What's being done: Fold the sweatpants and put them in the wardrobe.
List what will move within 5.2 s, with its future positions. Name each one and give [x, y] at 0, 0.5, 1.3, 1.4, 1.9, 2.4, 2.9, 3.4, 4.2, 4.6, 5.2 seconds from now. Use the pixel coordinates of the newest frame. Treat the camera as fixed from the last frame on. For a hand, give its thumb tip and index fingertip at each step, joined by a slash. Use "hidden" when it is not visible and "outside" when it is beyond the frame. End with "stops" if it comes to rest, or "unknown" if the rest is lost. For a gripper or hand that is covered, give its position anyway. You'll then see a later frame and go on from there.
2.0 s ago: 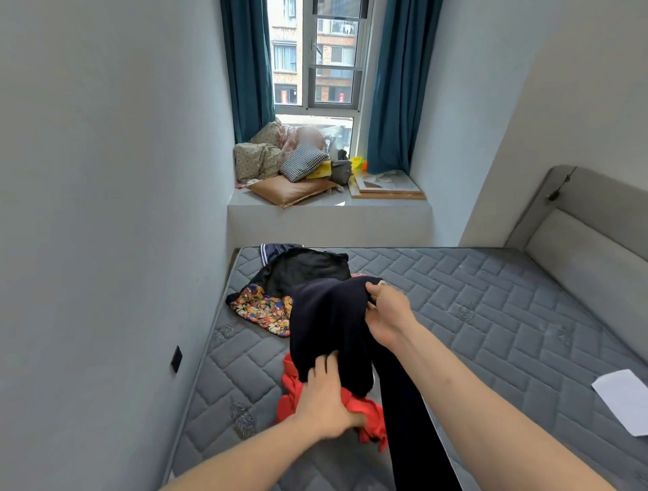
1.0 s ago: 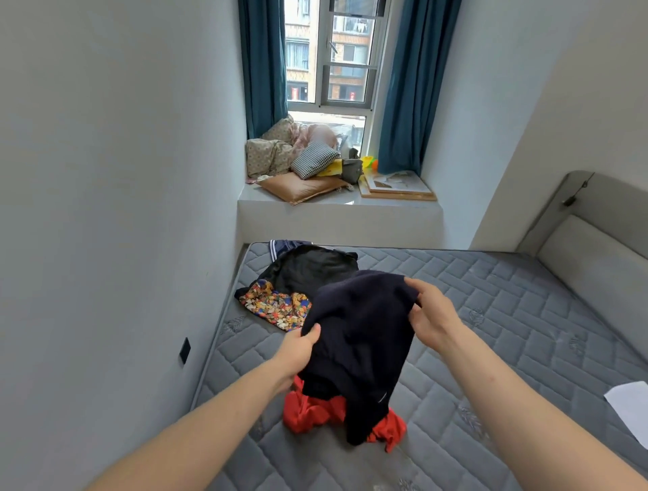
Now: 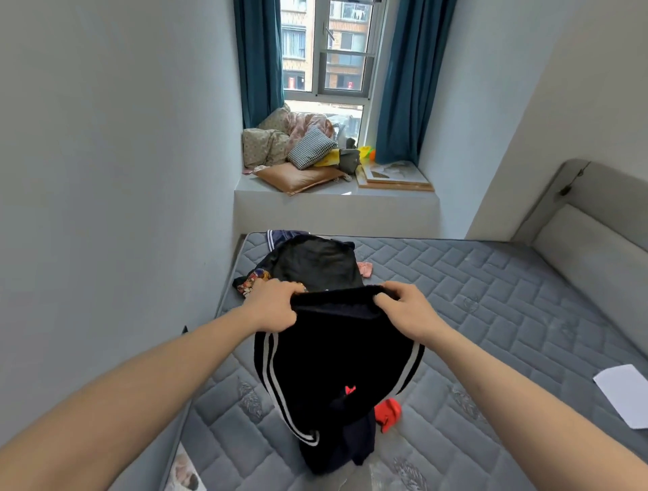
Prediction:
navy sweatpants with white side stripes: [334, 359] [374, 362] [458, 240] [470, 204] [541, 162] [489, 334] [451, 421] [442, 433] [450, 424] [481, 412] [467, 409]
left hand: [290, 313]/[307, 299] [341, 312]/[333, 309] [431, 172]/[417, 178] [457, 115]/[443, 120] [530, 104]/[513, 114] [471, 357]/[456, 354] outside outside outside/[465, 472] outside/[525, 467] [448, 446]/[455, 439]
right hand: [374, 296]/[369, 303] [430, 314]/[428, 314] [515, 181]/[520, 191] [545, 128]/[549, 138] [621, 124]/[616, 124] [557, 370]/[546, 367] outside outside outside outside [496, 448]/[497, 443]

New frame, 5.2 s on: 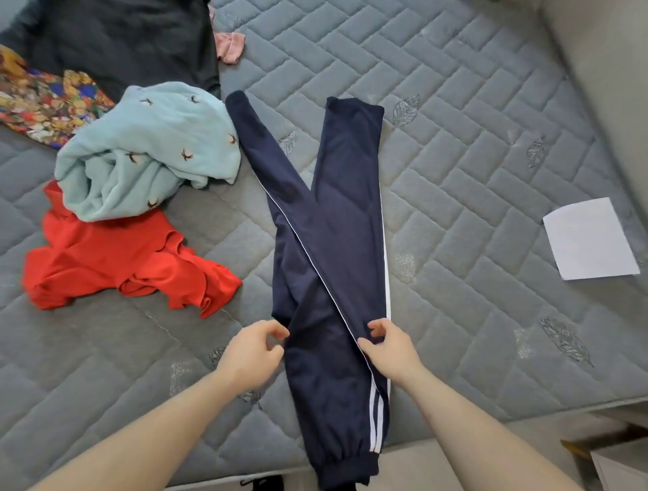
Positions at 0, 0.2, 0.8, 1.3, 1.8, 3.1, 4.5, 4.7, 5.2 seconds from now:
navy sweatpants with white side stripes: [332, 283] [329, 276] [332, 261] [343, 238] [330, 233] [340, 230] [342, 272] [340, 277] [346, 309]
left hand: [272, 349]/[288, 337] [253, 317]/[266, 302] [271, 265]/[272, 251] [294, 230]/[259, 189] [294, 228]/[260, 182] [297, 225]/[261, 179] [339, 426]/[325, 418] [323, 448]/[319, 440] [327, 460]/[299, 432]
right hand: [357, 339]/[365, 327] [325, 298]/[343, 282] [381, 258]/[377, 262] [359, 222]/[364, 204] [303, 178]/[301, 173] [355, 142]/[372, 141] [368, 421]/[368, 419] [371, 445]/[372, 444] [387, 467]/[402, 445]

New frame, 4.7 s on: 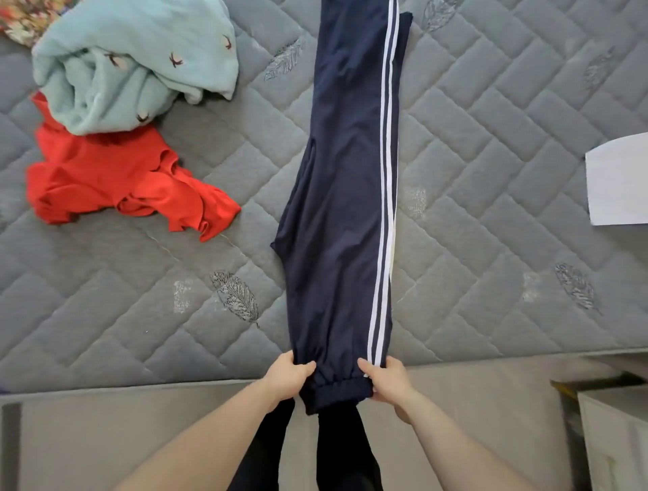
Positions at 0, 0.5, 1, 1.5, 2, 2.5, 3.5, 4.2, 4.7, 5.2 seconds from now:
navy sweatpants with white side stripes: [342, 208] [343, 239] [351, 183] [346, 175] [348, 177] [345, 213] [350, 221] [341, 233] [347, 242] [364, 234]
left hand: [314, 364]/[311, 358] [312, 373]/[290, 348] [303, 206]/[315, 214] [296, 198]/[278, 191] [301, 235]/[278, 237] [289, 291]/[290, 294] [301, 156]/[293, 176] [326, 272]/[314, 269] [314, 222]/[302, 214] [352, 182]/[362, 179]
right hand: [359, 365]/[360, 365] [369, 384]/[387, 368] [412, 215]/[394, 233] [390, 208]/[407, 200] [364, 239]/[381, 243] [374, 292]/[375, 289] [426, 168]/[417, 191] [371, 257]/[386, 255] [361, 261]/[376, 275] [365, 262]/[377, 269]

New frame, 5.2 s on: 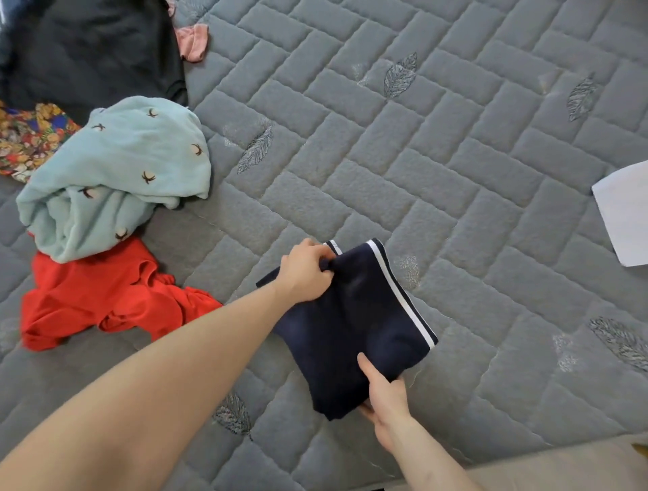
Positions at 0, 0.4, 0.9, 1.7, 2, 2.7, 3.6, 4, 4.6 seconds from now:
navy sweatpants with white side stripes: [349, 324] [354, 336] [359, 355] [358, 372] [353, 376] [357, 377] hidden hidden hidden
left hand: [328, 271]/[338, 265] [339, 307]/[321, 292] [329, 317]/[303, 301] [321, 339]/[342, 326] [299, 405]/[324, 384] [329, 369]/[291, 324] unknown
right hand: [355, 358]/[373, 358] [368, 355]/[381, 351] [407, 331]/[418, 331] [434, 358]/[414, 339] [418, 424]/[399, 397] [392, 383]/[421, 380] unknown

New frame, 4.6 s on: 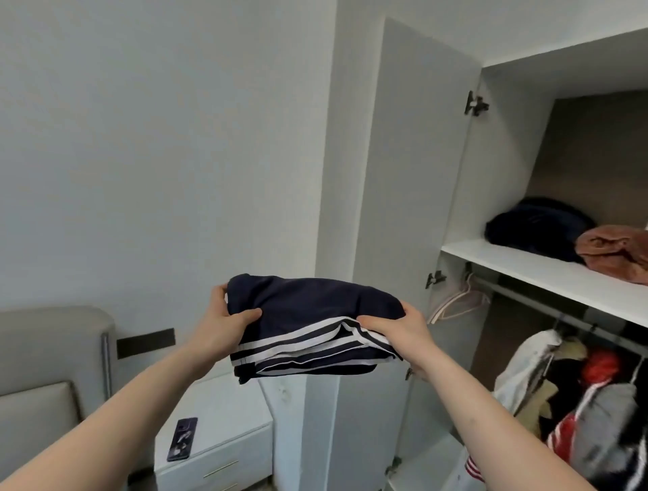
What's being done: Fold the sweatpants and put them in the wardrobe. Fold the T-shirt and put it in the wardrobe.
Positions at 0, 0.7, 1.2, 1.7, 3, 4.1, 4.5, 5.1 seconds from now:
navy sweatpants with white side stripes: [312, 326] [461, 257] [606, 251] outside outside outside outside hidden
left hand: [259, 306]/[242, 283] [417, 238]/[411, 223] [549, 228]/[534, 214] outside/[640, 219] outside [622, 287]/[611, 270] [542, 293]/[544, 280] [296, 341]/[300, 326]
right hand: [362, 322]/[370, 305] [502, 250]/[545, 241] outside outside outside outside [631, 305]/outside [333, 321]/[330, 308]

